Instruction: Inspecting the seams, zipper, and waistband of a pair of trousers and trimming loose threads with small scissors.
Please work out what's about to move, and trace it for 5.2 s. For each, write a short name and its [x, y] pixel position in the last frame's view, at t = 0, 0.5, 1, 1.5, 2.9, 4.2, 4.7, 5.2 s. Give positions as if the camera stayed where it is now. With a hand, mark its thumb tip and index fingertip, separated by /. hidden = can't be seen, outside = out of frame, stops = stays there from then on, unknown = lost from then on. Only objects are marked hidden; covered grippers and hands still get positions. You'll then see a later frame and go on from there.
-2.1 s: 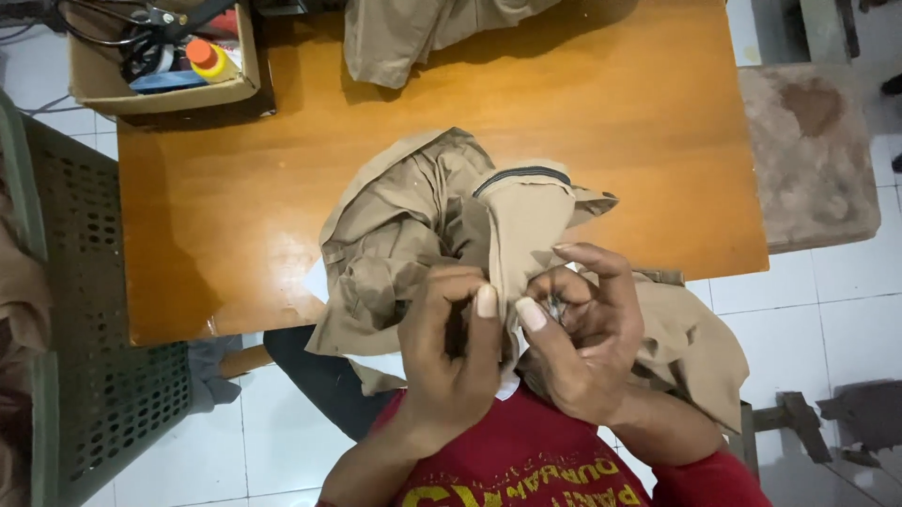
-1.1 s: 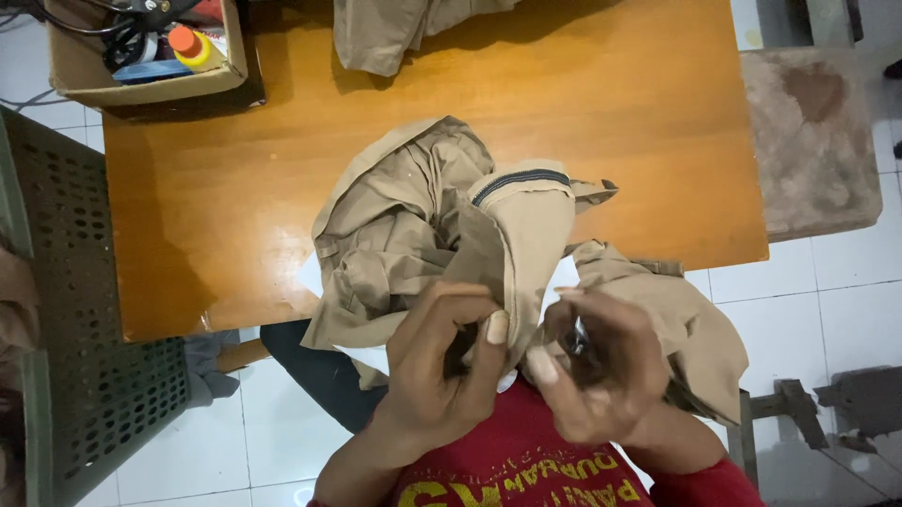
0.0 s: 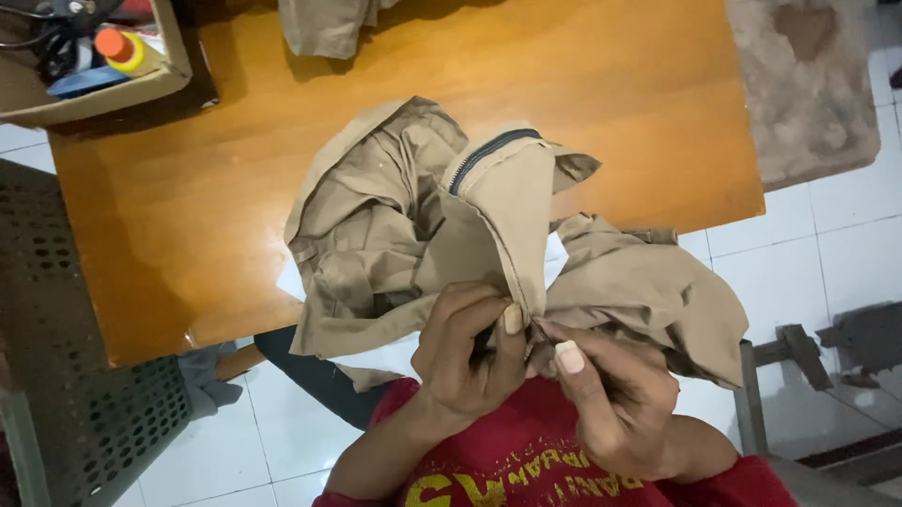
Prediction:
small black thread snips: [550, 339] [542, 324] [539, 321] [534, 315] [535, 322] [536, 321] [563, 334] [543, 268]
left hand: [512, 316]/[506, 306] [511, 305]/[506, 299] [510, 306]/[505, 295] [504, 307]/[497, 297] [508, 314]/[500, 300] [501, 309]/[497, 303] [503, 298]/[502, 301] [475, 320]/[480, 322]
right hand: [566, 351]/[549, 325] [556, 328]/[529, 351] [557, 322]/[528, 356] [554, 313]/[547, 362] [553, 321]/[524, 341] [554, 329]/[524, 322] [537, 337]/[551, 303] [528, 319]/[481, 260]

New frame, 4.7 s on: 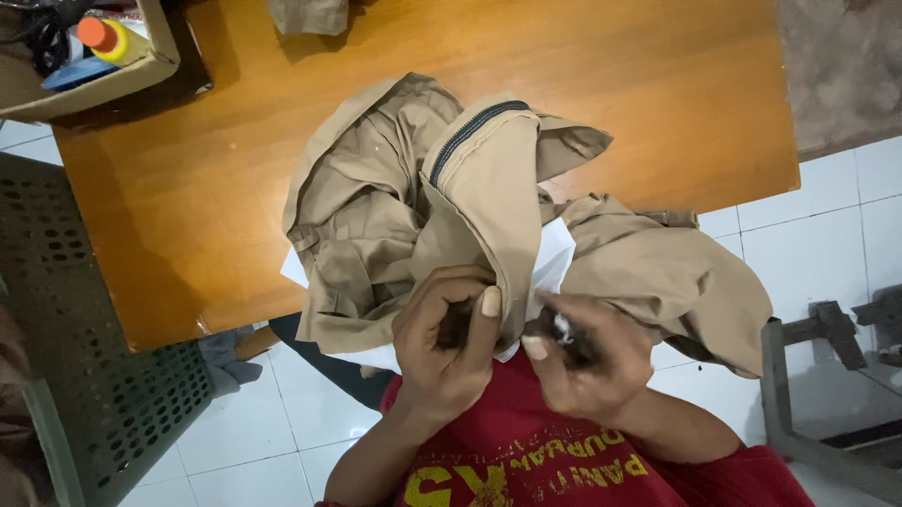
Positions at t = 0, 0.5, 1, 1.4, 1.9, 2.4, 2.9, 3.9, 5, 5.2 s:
khaki trousers with zipper: [472, 237] [447, 240] [431, 247] [425, 254] [417, 256] [412, 256] [397, 262] [385, 270] stops
small black thread snips: [561, 330] [535, 264] [549, 298] [535, 362] [509, 368] [524, 326] [547, 330] [529, 348] [517, 346] [515, 345]
left hand: [492, 296]/[494, 298] [459, 321]/[467, 323] [435, 342]/[429, 330] [448, 355]/[441, 343] [444, 357]/[443, 337] [444, 354]/[434, 312] [430, 351]/[433, 340] [438, 350]/[438, 338] [441, 347]/[439, 346] [439, 346]/[438, 349]
right hand: [533, 333]/[549, 297] [520, 318]/[468, 256] [494, 341]/[493, 278] [483, 375]/[483, 323] [524, 330]/[477, 329] [510, 318]/[486, 299] [512, 400]/[501, 273] [522, 359]/[524, 301] [516, 358]/[514, 317] [511, 358]/[513, 317]

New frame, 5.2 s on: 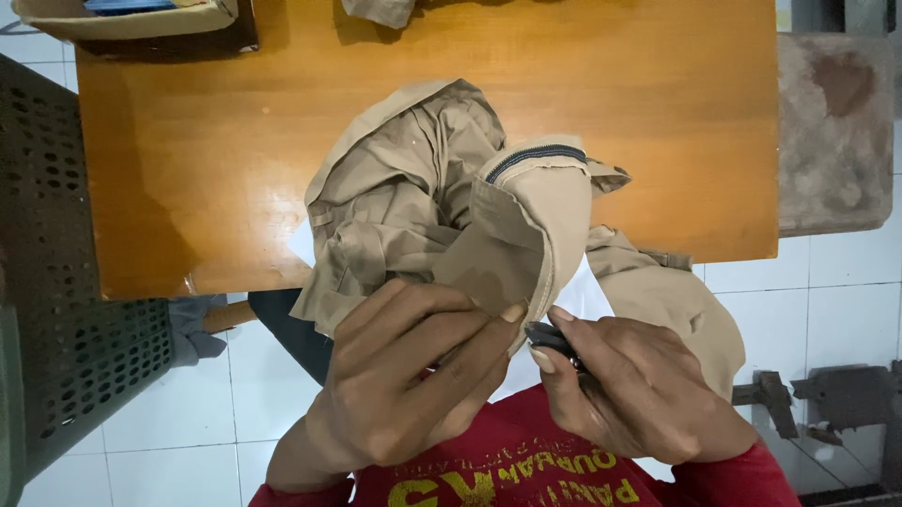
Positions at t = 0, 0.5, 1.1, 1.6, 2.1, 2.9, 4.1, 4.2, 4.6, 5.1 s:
khaki trousers with zipper: [472, 242] [470, 245] [470, 246] [471, 237] [454, 251] [468, 251] [496, 249] [494, 249] [491, 256] [486, 261]
small black thread snips: [557, 342] [567, 353] [549, 329] [399, 438] [554, 196] [642, 269] [623, 209] [640, 222] [680, 257] [707, 224]
left hand: [509, 325]/[511, 327] [501, 322]/[510, 311] [478, 313]/[480, 302] [409, 280]/[401, 255] [416, 333]/[425, 313] [466, 330]/[450, 277] [471, 318]/[472, 302] [481, 328]/[468, 303] [478, 332]/[481, 311] [475, 322]/[489, 297]
right hand: [547, 356]/[564, 314] [549, 364]/[565, 308] [502, 315]/[497, 284] [409, 426]/[374, 422] [493, 224]/[472, 196] [546, 307]/[578, 277] [547, 266]/[552, 247] [553, 280]/[565, 251] [570, 345]/[618, 300] [571, 281]/[675, 282]

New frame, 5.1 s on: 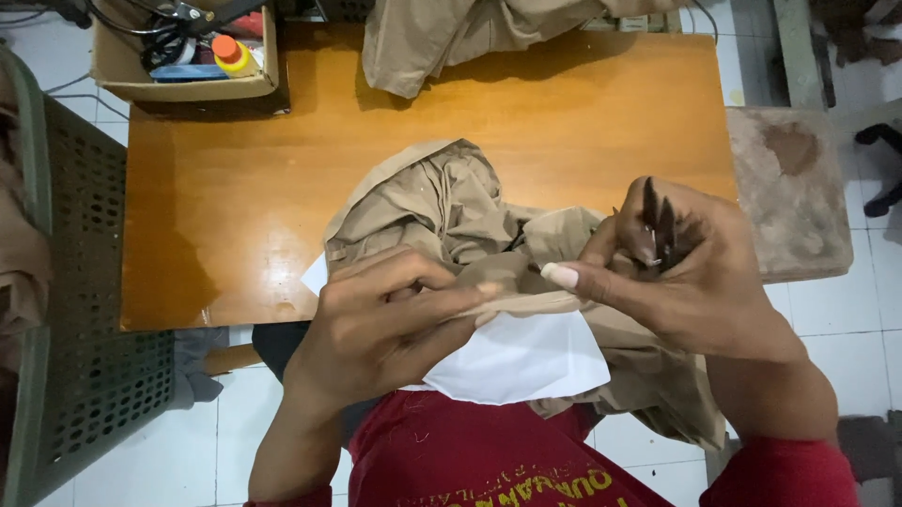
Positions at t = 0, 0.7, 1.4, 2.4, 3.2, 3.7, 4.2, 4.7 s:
small black thread snips: [655, 228] [626, 320] [540, 376] [601, 272] [561, 359] [558, 356] stops
left hand: [482, 311]/[493, 285] [489, 318]/[488, 299] [483, 320]/[486, 297] [489, 312]/[486, 301] [499, 324]/[502, 321] [499, 322]/[496, 319] stops
right hand: [558, 279]/[637, 273] [528, 348]/[523, 289] [544, 327]/[502, 303] [535, 297]/[531, 282] [549, 374]/[563, 328] [546, 366]/[560, 326] [540, 359]/[558, 322] [539, 358]/[559, 318]

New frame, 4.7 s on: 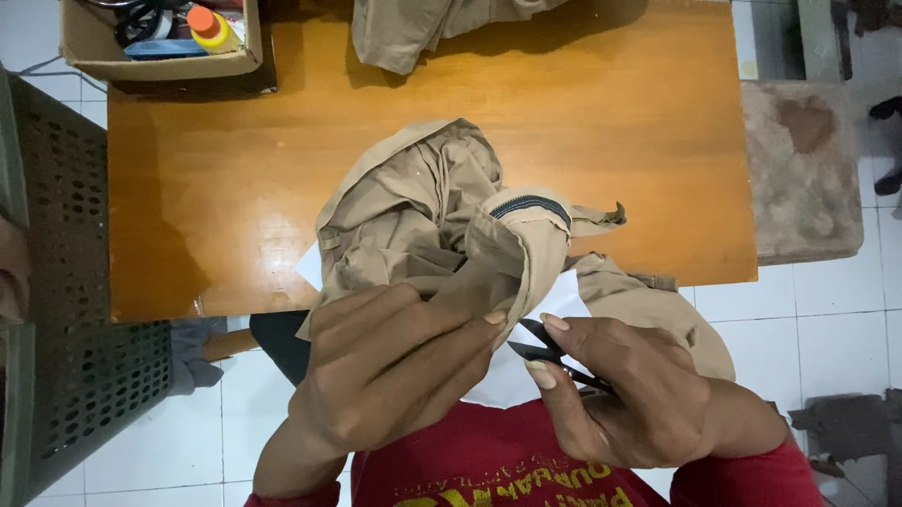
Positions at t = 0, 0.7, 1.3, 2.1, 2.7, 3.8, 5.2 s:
small black thread snips: [558, 355] [553, 360] [535, 346] [562, 381] [600, 323] [573, 203] [620, 365]
left hand: [501, 327]/[494, 320] [507, 334]/[501, 325] [506, 342]/[501, 330] [504, 340]/[503, 322] [503, 342]/[500, 307] [482, 320]/[490, 300] [489, 315]/[481, 315]
right hand: [540, 362]/[562, 320] [540, 372]/[563, 324] [538, 356]/[561, 340] [542, 391]/[532, 301] [547, 305]/[564, 293] [525, 237]/[519, 214] [540, 367]/[603, 342]

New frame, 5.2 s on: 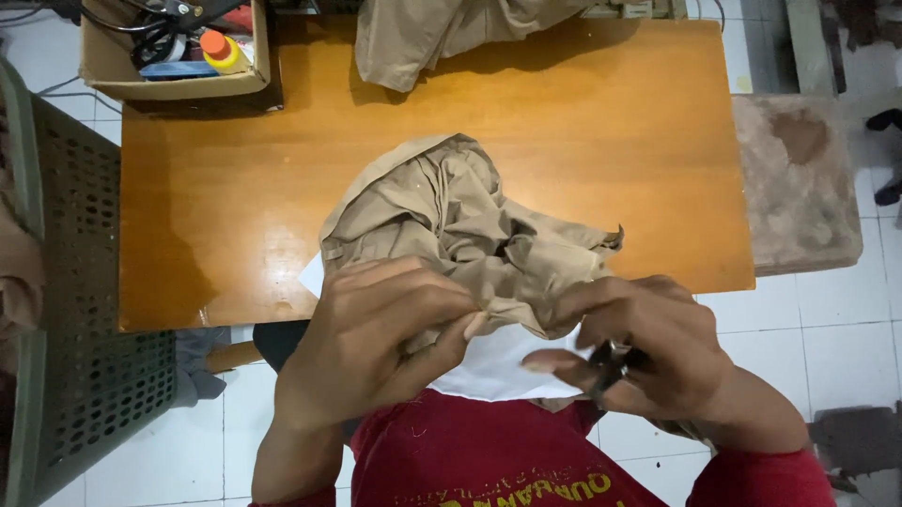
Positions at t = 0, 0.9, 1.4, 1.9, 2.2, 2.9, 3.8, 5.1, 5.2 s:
small black thread snips: [609, 366] [575, 320] [569, 335] [521, 382] [508, 392] [529, 387] [537, 320] stops
left hand: [482, 317]/[474, 317] [511, 350]/[508, 322] [503, 353]/[492, 336] [495, 337]/[485, 328] [494, 339]/[483, 333] [503, 343]/[489, 333] [489, 333]/[485, 323] [492, 330]/[489, 319] [494, 327]/[487, 318]
right hand: [533, 369]/[593, 344] [522, 323]/[552, 340] [524, 337]/[525, 332] [557, 357]/[504, 322] [539, 367]/[501, 330] [554, 352]/[514, 326] [539, 332]/[526, 301] [546, 344]/[527, 308] [548, 342]/[525, 305]

